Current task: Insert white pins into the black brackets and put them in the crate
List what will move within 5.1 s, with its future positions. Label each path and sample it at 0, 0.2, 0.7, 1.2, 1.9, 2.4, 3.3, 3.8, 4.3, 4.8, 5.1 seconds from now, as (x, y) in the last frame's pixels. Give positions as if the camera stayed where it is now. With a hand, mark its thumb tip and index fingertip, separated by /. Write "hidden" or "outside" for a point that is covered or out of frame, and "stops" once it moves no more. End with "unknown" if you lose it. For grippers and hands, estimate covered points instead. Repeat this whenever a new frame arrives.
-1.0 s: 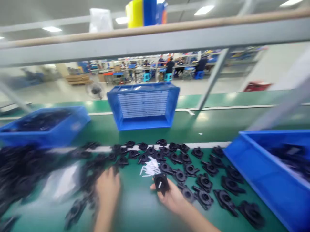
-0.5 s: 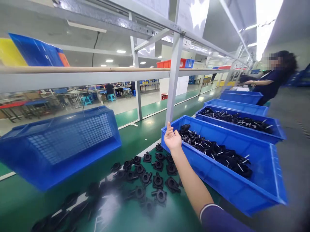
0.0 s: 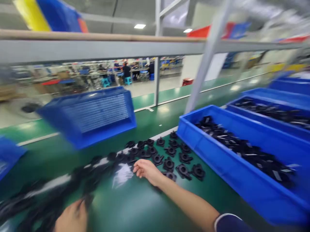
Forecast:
black plastic bracket: (87, 200) (65, 207) (38, 219) (41, 213) (60, 203) (83, 217) (61, 213) (60, 212) (48, 221) (44, 225) (48, 222)
white pin: hidden hidden hidden (109, 194) (109, 198) (115, 185) (106, 198) (105, 208) (108, 204) (107, 204) (107, 201)
left hand: (85, 204)/(85, 204) (83, 204)/(85, 203) (83, 204)/(84, 202) (84, 203)/(86, 200) (103, 196)/(106, 201) outside/(120, 206) (95, 196)/(93, 211) (99, 196)/(99, 209) (101, 196)/(103, 208) (100, 196)/(99, 211) (100, 195)/(102, 210)
right hand: (138, 162)/(136, 166) (127, 181)/(126, 185) (119, 184)/(119, 187) (109, 194)/(109, 192) (108, 194)/(111, 193) (114, 182)/(116, 182) (110, 193)/(110, 194) (109, 204)/(108, 208) (112, 200)/(112, 205) stops

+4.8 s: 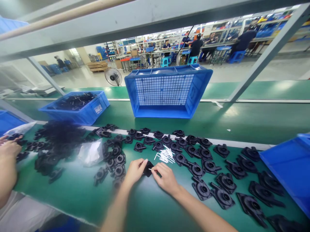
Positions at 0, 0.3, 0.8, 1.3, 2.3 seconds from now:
black plastic bracket: (148, 169) (148, 168) (149, 169) (149, 168) (156, 166)
left hand: (147, 160)/(143, 170) (147, 160)/(145, 170) (147, 159)/(146, 171) (146, 159)/(147, 160) (149, 159)/(150, 167)
right hand: (153, 171)/(152, 174) (153, 170)/(152, 173) (155, 168)/(155, 171) (156, 163)/(156, 166) (158, 168)/(156, 158)

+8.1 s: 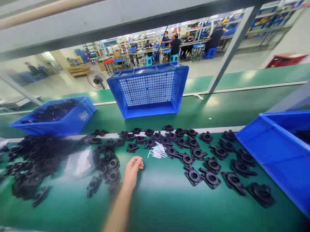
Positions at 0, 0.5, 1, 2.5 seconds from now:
left hand: (141, 158)/(142, 159) (139, 158)/(141, 159) (132, 158)/(132, 155) (128, 153)/(131, 159)

